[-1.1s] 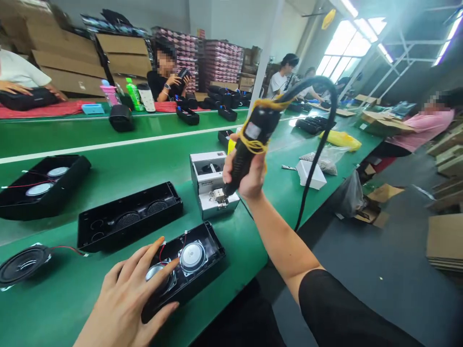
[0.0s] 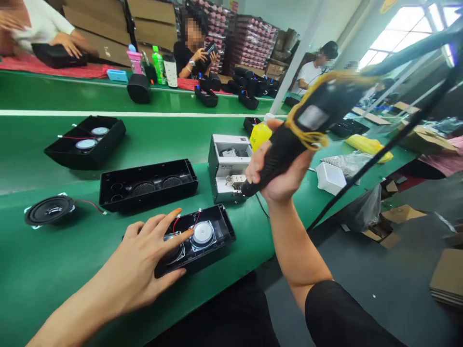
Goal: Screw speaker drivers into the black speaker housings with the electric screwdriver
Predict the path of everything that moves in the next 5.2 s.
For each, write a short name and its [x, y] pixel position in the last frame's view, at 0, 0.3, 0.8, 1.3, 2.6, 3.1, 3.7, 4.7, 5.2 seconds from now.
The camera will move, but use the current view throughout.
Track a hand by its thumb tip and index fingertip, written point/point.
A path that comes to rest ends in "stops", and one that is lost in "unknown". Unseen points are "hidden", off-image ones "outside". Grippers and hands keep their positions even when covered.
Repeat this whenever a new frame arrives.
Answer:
black electric screwdriver with yellow bands: [300, 135] [262, 168] [211, 198] [211, 197] [266, 181] [279, 131] [290, 134] [283, 137] [287, 144]
left hand: [177, 258]/[193, 231] [180, 262]/[195, 232] [186, 264]/[199, 230] [187, 264]/[198, 231] [181, 264]/[194, 234] [177, 257]/[193, 232] [177, 258]/[194, 232] [176, 257]/[193, 232] [180, 261]/[193, 230]
right hand: [318, 139]/[269, 124] [289, 148]/[237, 135] [224, 203]/[183, 189] [222, 207]/[186, 190] [299, 169]/[251, 150] [298, 132]/[261, 129] [306, 138]/[265, 135] [299, 138]/[265, 130] [311, 146]/[264, 137]

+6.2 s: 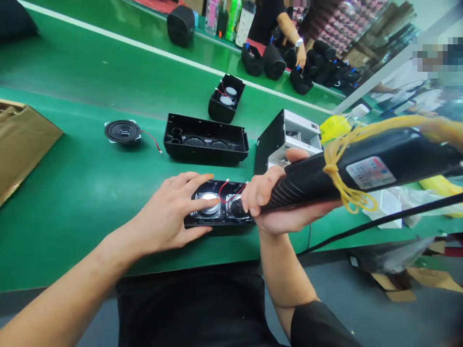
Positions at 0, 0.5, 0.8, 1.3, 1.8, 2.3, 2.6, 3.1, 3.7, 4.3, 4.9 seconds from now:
black electric screwdriver with yellow bands: [336, 173] [320, 173] [312, 178] [293, 188] outside [408, 134] [396, 135] [412, 138] [333, 118] [243, 142] [229, 154]
left hand: [207, 223]/[218, 204] [208, 222]/[220, 203] [209, 224]/[220, 204] [209, 225]/[219, 208] [202, 218]/[217, 201] [197, 218]/[213, 200] [198, 218]/[214, 201] [191, 220]/[206, 200] [198, 225]/[206, 203] [199, 227]/[204, 208] [199, 228]/[204, 207]
right hand: [361, 193]/[291, 153] [346, 193]/[279, 154] [330, 203]/[266, 167] [303, 203]/[245, 177] unknown

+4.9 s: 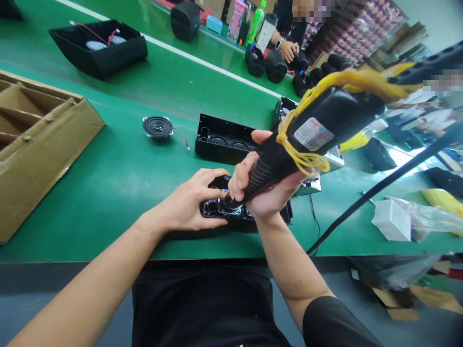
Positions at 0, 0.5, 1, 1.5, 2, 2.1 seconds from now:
black electric screwdriver with yellow bands: [291, 152] [281, 158] [316, 151] [281, 157] [317, 155] [335, 153]
black speaker housing with two silver drivers: [244, 202] [248, 201] [253, 198] [260, 204] [262, 204] [267, 205]
left hand: [225, 221]/[230, 203] [224, 221]/[228, 207] [228, 234]/[233, 200] [227, 224]/[230, 204] [227, 227]/[232, 201] [225, 218]/[229, 199]
right hand: [306, 163]/[255, 135] [288, 176]/[240, 153] [337, 164]/[269, 138] [298, 169]/[247, 140] [338, 170]/[273, 138] [364, 167]/[283, 131]

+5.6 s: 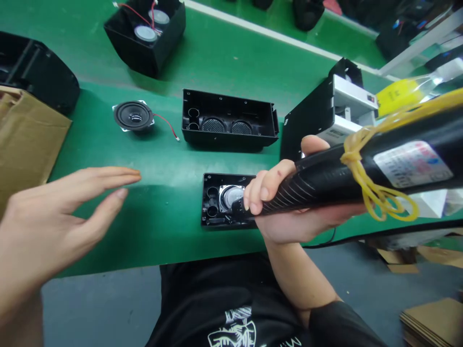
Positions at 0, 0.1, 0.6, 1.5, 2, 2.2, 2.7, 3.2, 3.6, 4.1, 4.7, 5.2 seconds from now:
black electric screwdriver with yellow bands: [354, 173] [358, 180] [369, 183] outside hidden hidden hidden hidden hidden hidden [398, 200] [361, 207]
black speaker housing with two silver drivers: [246, 200] [246, 200] [252, 210] [255, 216] [260, 220] [260, 224] [259, 223] [261, 221] [279, 229] [258, 218] [247, 210] [246, 209]
right hand: [406, 188]/[311, 140] [410, 193]/[312, 145] [408, 206]/[325, 148] unknown

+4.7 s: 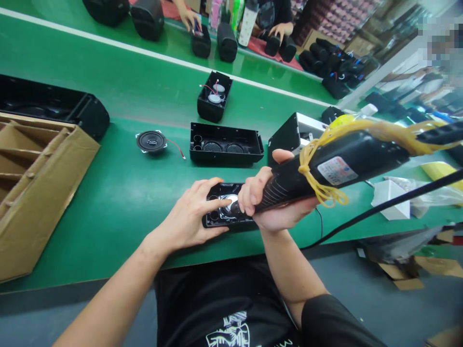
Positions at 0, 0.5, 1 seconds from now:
black electric screwdriver with yellow bands: [311, 175] [295, 180] [273, 203]
right hand: [330, 184]/[276, 157] [306, 196]/[260, 164] [253, 212]/[237, 190]

